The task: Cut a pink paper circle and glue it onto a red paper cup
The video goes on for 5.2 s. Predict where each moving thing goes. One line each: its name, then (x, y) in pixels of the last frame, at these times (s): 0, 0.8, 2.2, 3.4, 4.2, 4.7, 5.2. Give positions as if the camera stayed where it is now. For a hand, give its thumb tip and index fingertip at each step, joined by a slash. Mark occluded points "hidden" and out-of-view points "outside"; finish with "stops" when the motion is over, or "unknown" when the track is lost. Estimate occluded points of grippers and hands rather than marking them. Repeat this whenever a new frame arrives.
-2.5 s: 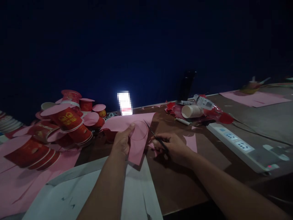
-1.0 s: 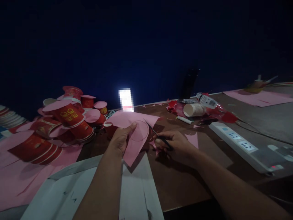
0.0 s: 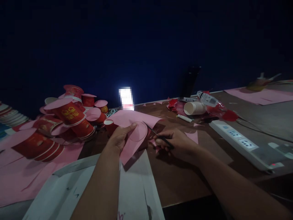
pink paper sheet with circle outline: (135, 125) (137, 127) (143, 120) (148, 117) (146, 118) (145, 118) (143, 121)
black-handled scissors: (158, 136) (160, 137) hidden (158, 132) (158, 129) (159, 130) (157, 134)
left hand: (137, 124)/(137, 122) (141, 126)/(141, 125) (132, 119)/(130, 118) (151, 123)/(151, 125) (151, 123)/(152, 124) (150, 123)/(151, 122) (145, 123)/(144, 123)

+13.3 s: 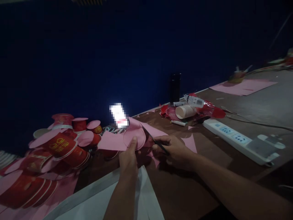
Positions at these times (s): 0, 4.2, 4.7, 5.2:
pink paper sheet with circle outline: (133, 134) hidden (141, 130) (141, 130)
right hand: (154, 147)/(152, 147) (155, 146)/(148, 142) stops

